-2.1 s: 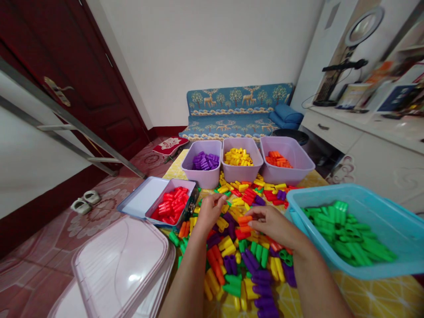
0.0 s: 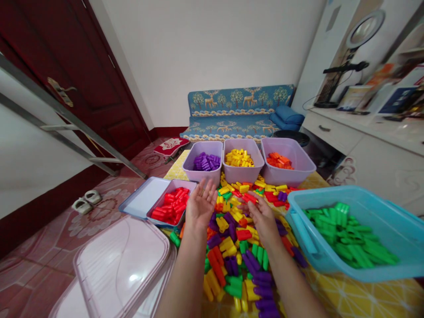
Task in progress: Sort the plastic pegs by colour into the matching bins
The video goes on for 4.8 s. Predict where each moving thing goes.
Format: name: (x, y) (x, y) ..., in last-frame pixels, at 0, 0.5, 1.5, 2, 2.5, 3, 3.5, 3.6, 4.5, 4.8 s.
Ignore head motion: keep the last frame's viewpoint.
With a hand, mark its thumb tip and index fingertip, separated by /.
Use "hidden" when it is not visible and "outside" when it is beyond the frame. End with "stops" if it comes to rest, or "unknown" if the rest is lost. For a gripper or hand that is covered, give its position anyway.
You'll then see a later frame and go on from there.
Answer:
red plastic peg: (249, 199) (241, 203) hidden hidden hidden hidden hidden hidden hidden hidden
green plastic peg: hidden hidden hidden hidden hidden hidden (234, 208) (234, 207) (242, 204) (319, 185)
left hand: (200, 186)/(205, 180) (244, 206)/(240, 197) (226, 214)/(231, 199) (231, 216)/(233, 203) (231, 216)/(231, 204) (233, 210)/(234, 201) (234, 204)/(230, 200) (234, 204)/(230, 200) (238, 196)/(236, 199) (237, 204)/(236, 205)
right hand: (250, 201)/(249, 192) (242, 206)/(240, 194) (243, 217)/(241, 197) (241, 221)/(233, 203) (240, 219)/(232, 202) (241, 211)/(237, 198) (247, 213)/(246, 204) (246, 213)/(245, 204) (242, 206)/(240, 198) (319, 193)/(311, 188)

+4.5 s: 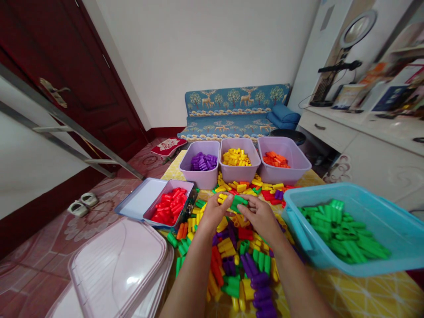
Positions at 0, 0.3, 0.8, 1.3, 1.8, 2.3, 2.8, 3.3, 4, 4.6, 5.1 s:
green plastic peg: (238, 203) (313, 183) hidden hidden hidden hidden hidden hidden hidden hidden hidden
yellow plastic pegs: (223, 198) (223, 203) (222, 216) (231, 207) (236, 213) (247, 157) hidden hidden hidden hidden hidden
red plastic peg: hidden hidden hidden hidden hidden hidden hidden hidden hidden (233, 199) (235, 217)
left hand: (234, 195)/(233, 198) (233, 203)/(232, 205) (225, 225)/(226, 213) (233, 203)/(230, 199) (232, 214)/(232, 210) (227, 213)/(227, 207) (225, 219)/(231, 208) (231, 204)/(234, 196) (226, 203)/(232, 204) (232, 207)/(236, 197) (229, 216)/(229, 205)
right hand: (238, 205)/(236, 197) (313, 191)/(306, 186) (239, 219)/(239, 207) (239, 206)/(237, 203) (240, 210)/(238, 211) (250, 182)/(253, 170) (241, 220)/(236, 212) (243, 217)/(237, 212) (244, 201)/(243, 200) (240, 205)/(234, 195) (243, 218)/(238, 210)

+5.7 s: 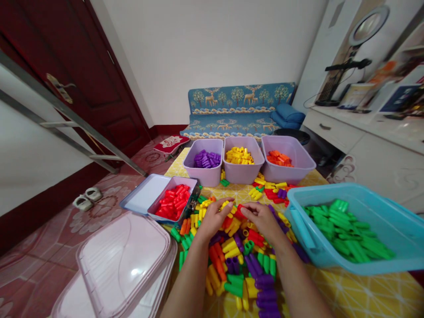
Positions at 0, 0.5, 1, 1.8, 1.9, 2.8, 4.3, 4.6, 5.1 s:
red plastic peg: (240, 213) (236, 204) hidden hidden hidden hidden hidden hidden hidden
yellow plastic peg: hidden hidden hidden (238, 205) (238, 205) (247, 169) hidden hidden hidden
left hand: (232, 203)/(234, 199) (240, 207)/(239, 197) (185, 185)/(193, 181) (236, 209)/(236, 203) (238, 210)/(237, 203) (220, 208)/(218, 198) (234, 219)/(239, 206) (235, 220)/(243, 208) (233, 219)/(243, 207)
right hand: (240, 209)/(238, 211) (241, 205)/(240, 200) (249, 201)/(246, 196) (243, 214)/(238, 206) (242, 211)/(240, 206) (250, 184)/(251, 168) (247, 203)/(248, 196) stops

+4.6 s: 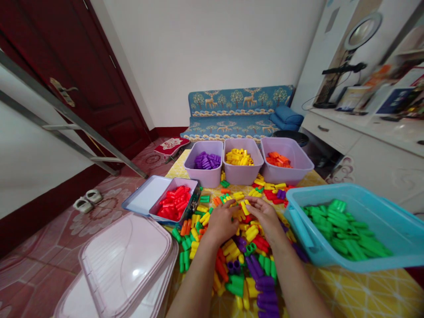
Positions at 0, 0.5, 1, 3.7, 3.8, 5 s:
left hand: (235, 220)/(243, 209) (233, 219)/(243, 208) (234, 209)/(234, 198) (227, 216)/(229, 195) (229, 218)/(230, 196) (237, 219)/(239, 209)
right hand: (245, 205)/(245, 198) (246, 204)/(246, 198) (239, 213)/(237, 199) unknown

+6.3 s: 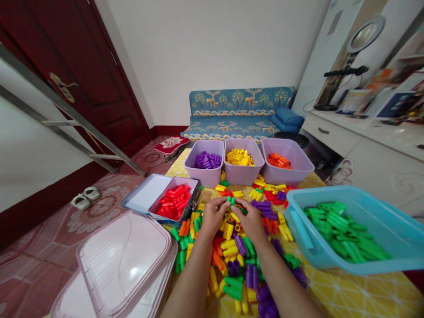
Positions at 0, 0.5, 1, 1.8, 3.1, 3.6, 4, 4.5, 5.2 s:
green plastic peg: (231, 201) (244, 200) (319, 188) hidden hidden hidden hidden hidden hidden
purple plastic peg: hidden hidden hidden (239, 204) (250, 199) (249, 199) (240, 202) hidden hidden
right hand: (234, 206)/(232, 200) (246, 203)/(246, 200) (319, 196)/(307, 188) (239, 213)/(237, 197) (248, 202)/(249, 192) (247, 202)/(249, 193) (238, 204)/(235, 196) (235, 213)/(233, 201) (250, 230)/(254, 210)

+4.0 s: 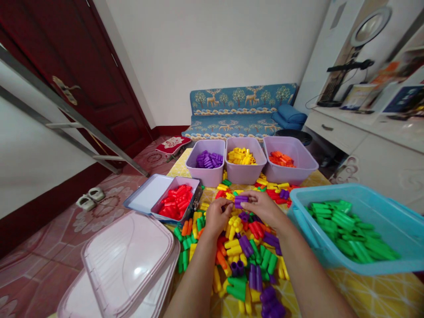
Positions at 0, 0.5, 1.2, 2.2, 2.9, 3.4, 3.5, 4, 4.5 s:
left hand: (231, 206)/(234, 205) (231, 204)/(234, 203) (231, 206)/(232, 198) (242, 247)/(239, 218) (231, 212)/(237, 197) (234, 202)/(233, 201) (233, 202)/(234, 201) (238, 207)/(239, 198) (231, 203)/(230, 194)
right hand: (239, 203)/(236, 195) (237, 213)/(234, 200) (252, 229)/(255, 209) (252, 236)/(257, 211) (247, 212)/(242, 194) (244, 214)/(239, 199) (244, 214)/(238, 198) (245, 216)/(239, 202) (247, 203)/(245, 199)

